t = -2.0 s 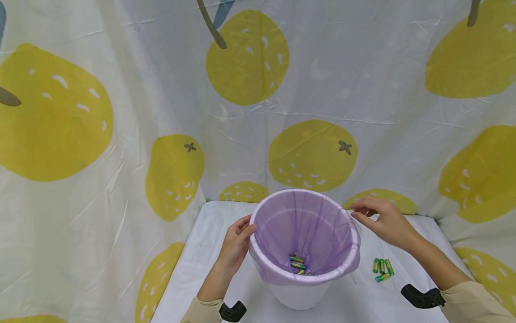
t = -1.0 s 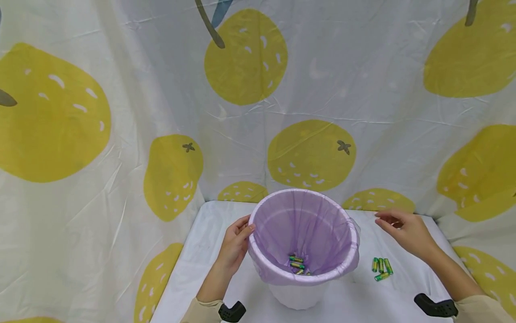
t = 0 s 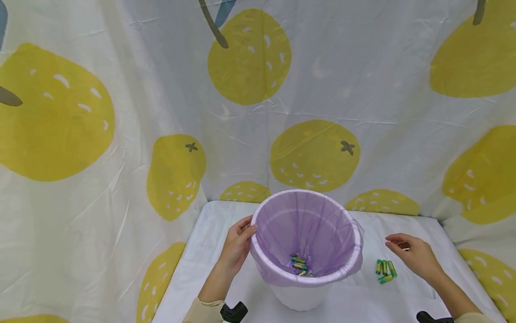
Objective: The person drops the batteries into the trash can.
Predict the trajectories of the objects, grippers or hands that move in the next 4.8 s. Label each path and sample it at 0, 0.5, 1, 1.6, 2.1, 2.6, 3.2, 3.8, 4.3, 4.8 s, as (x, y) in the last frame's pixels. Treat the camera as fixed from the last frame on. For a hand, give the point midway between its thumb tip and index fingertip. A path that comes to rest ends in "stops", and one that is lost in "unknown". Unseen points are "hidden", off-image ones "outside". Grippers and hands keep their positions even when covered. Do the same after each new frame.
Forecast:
green and yellow battery: (386, 279) (386, 279) (386, 279) (386, 279) (384, 279) (386, 280) (392, 276) (393, 267) (392, 257) (387, 250)
right hand: (393, 243) (390, 256) (388, 266) (388, 276) (390, 283) (391, 282) (396, 277) (396, 268) (392, 259) (388, 252)

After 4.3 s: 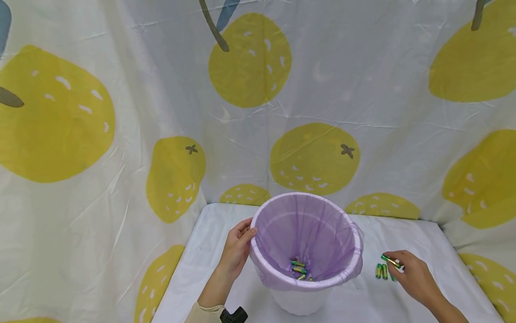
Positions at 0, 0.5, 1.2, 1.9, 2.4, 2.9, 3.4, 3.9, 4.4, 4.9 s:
green and yellow battery: (392, 261) (388, 254) (386, 244) (381, 238) (376, 231) (364, 224) (342, 218) (311, 225) hidden hidden
right hand: (392, 263) (388, 255) (387, 247) (382, 241) (376, 233) (365, 227) (344, 221) (318, 217) (320, 218) (335, 218)

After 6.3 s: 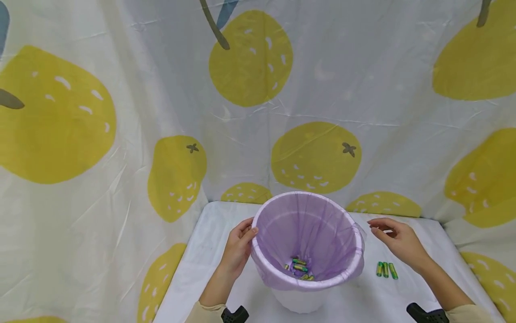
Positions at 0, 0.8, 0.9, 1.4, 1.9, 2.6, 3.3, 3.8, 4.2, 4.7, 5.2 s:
green and yellow battery: (393, 271) (393, 271) (393, 271) (393, 271) (396, 270) (402, 276) (401, 261) (395, 248) (389, 235) (371, 220) (344, 217)
right hand: (377, 228) (393, 245) (396, 247) (408, 271) (408, 275) (413, 279) (410, 262) (404, 246) (399, 234) (385, 218) (358, 215)

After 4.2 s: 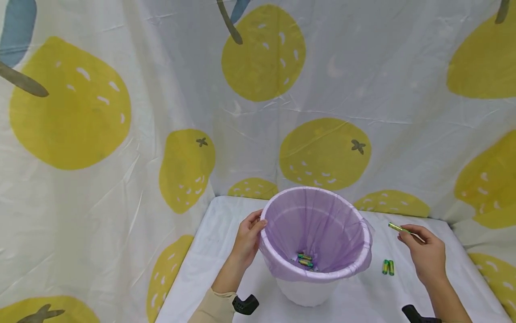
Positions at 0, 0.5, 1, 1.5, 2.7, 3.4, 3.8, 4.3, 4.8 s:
green and yellow battery: (399, 229) (383, 212) (357, 208) (325, 204) hidden hidden hidden hidden hidden
right hand: (407, 231) (393, 215) (366, 210) (336, 204) (364, 209) (397, 213) (406, 223) (402, 243) (405, 261)

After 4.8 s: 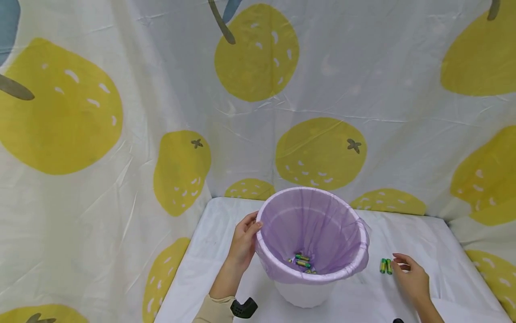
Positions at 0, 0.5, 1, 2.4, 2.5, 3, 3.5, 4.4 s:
green and yellow battery: (389, 266) (390, 265) (395, 266) (404, 239) (402, 236) (393, 219) (382, 213) (344, 207)
right hand: (402, 260) (402, 270) (407, 272) (417, 241) (415, 239) (406, 223) (395, 216) (355, 210)

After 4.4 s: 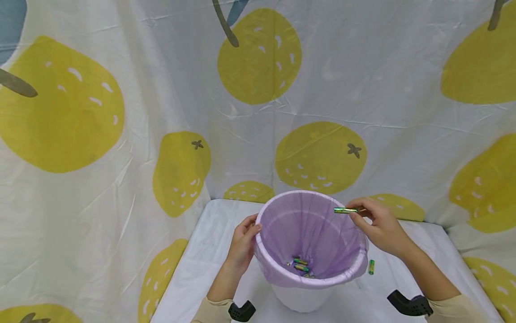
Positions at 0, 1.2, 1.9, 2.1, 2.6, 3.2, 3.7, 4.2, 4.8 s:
green and yellow battery: (372, 266) (372, 266) (372, 266) (372, 266) (372, 266) (372, 266) (374, 265) (375, 267) (382, 267)
right hand: (355, 214) (360, 213) (377, 218) (380, 223) (381, 235) (379, 252) (379, 269) (384, 272) (393, 269)

